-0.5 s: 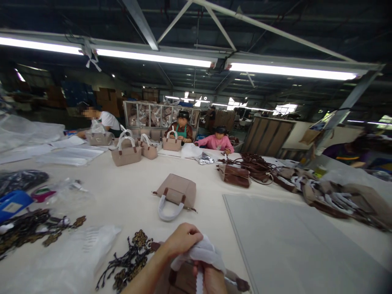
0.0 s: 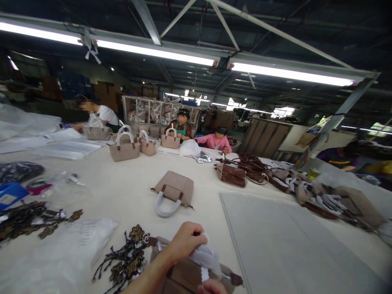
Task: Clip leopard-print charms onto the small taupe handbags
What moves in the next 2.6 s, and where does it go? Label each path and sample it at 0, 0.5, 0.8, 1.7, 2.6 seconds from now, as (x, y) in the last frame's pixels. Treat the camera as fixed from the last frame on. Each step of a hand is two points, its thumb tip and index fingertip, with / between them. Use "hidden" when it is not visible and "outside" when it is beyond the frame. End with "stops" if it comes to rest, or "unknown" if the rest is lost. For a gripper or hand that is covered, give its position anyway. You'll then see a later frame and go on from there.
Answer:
small taupe handbag: (187, 274) (179, 274) (172, 274) (177, 275) (175, 274)
white handle-wrapping strip: (205, 265) (207, 253) (203, 259) (201, 266) (201, 254)
left hand: (205, 240)/(203, 244) (202, 240)/(203, 243) (200, 242)/(202, 248) (198, 249)/(201, 257) (196, 249)/(198, 252)

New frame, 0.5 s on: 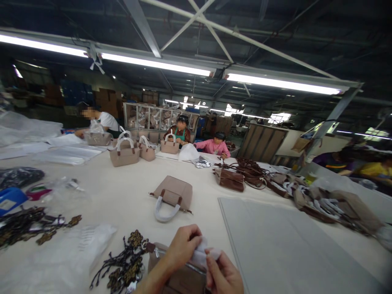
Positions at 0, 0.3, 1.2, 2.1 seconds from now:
white handle-wrapping strip: (205, 254) (201, 260) (199, 266) (199, 255)
left hand: (200, 242)/(201, 244) (198, 243)/(200, 249) (196, 249)/(199, 258) (195, 250)/(197, 253)
right hand: (207, 256)/(202, 259) (199, 251)/(200, 269) (198, 249)/(199, 269) (200, 242)/(201, 251)

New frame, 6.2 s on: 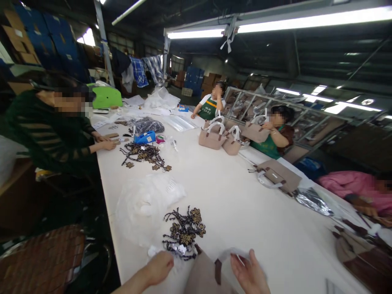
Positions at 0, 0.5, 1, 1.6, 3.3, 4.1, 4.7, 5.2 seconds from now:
small taupe handbag: (208, 279) outside outside outside outside outside outside outside
leopard-print charm with cord: hidden (200, 226) outside outside outside outside outside outside
left hand: (169, 267)/(172, 274) (196, 226)/(201, 225) outside outside outside outside outside outside

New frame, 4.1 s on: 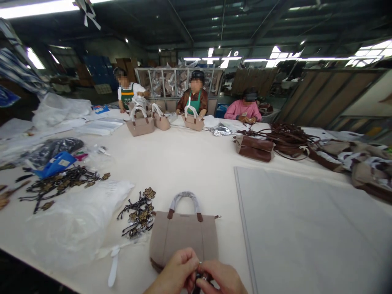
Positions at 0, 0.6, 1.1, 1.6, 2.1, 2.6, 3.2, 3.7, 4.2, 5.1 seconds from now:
small taupe handbag: (184, 238) (186, 234) (182, 244) (180, 251) (182, 254) (182, 253) (184, 256) (186, 254) (188, 256) (188, 259)
leopard-print charm with cord: (200, 281) (200, 251) (200, 234) (198, 248) (198, 254) (201, 254) (202, 256) (206, 256) (214, 256) (207, 261)
left hand: (202, 257)/(196, 268) (206, 209)/(199, 208) (203, 209)/(201, 211) (203, 222)/(201, 223) (201, 225)/(199, 227) (203, 221)/(199, 225) (201, 223)/(199, 223) (209, 233)/(209, 230) (209, 230)/(208, 229) (206, 232)/(205, 230)

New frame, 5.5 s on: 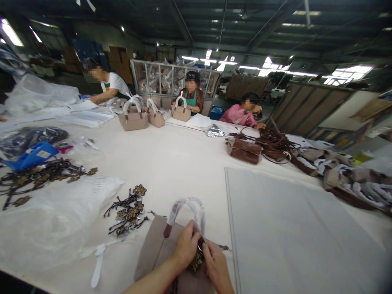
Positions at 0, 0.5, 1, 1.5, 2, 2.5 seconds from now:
small taupe handbag: (176, 257) (178, 260) (179, 258) (179, 261) (178, 265) (181, 263)
leopard-print charm with cord: (197, 259) (197, 258) (208, 255) (205, 264) (177, 236) (198, 258)
left hand: (197, 236)/(198, 235) (200, 234)/(202, 231) (194, 255)/(199, 245) (195, 240)/(198, 235) (199, 254)/(203, 236) (188, 239)/(192, 235)
right hand: (205, 244)/(202, 254) (207, 232)/(204, 235) (205, 218)/(200, 221) (201, 221)/(194, 223) (201, 223)/(194, 226) (199, 225)/(196, 221)

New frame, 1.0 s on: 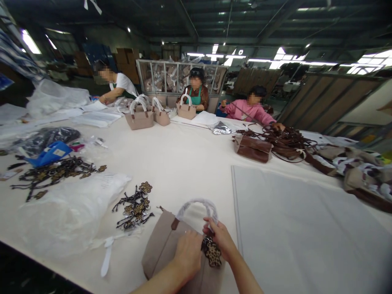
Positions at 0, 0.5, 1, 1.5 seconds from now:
leopard-print charm with cord: (212, 253) (208, 262) (180, 234) (201, 256)
left hand: (197, 253)/(202, 243) (198, 238)/(201, 233) (202, 252)/(206, 234) (191, 237)/(195, 233)
right hand: (209, 217)/(203, 220) (204, 219)/(198, 221) (204, 221)/(197, 224) (202, 223)/(199, 219)

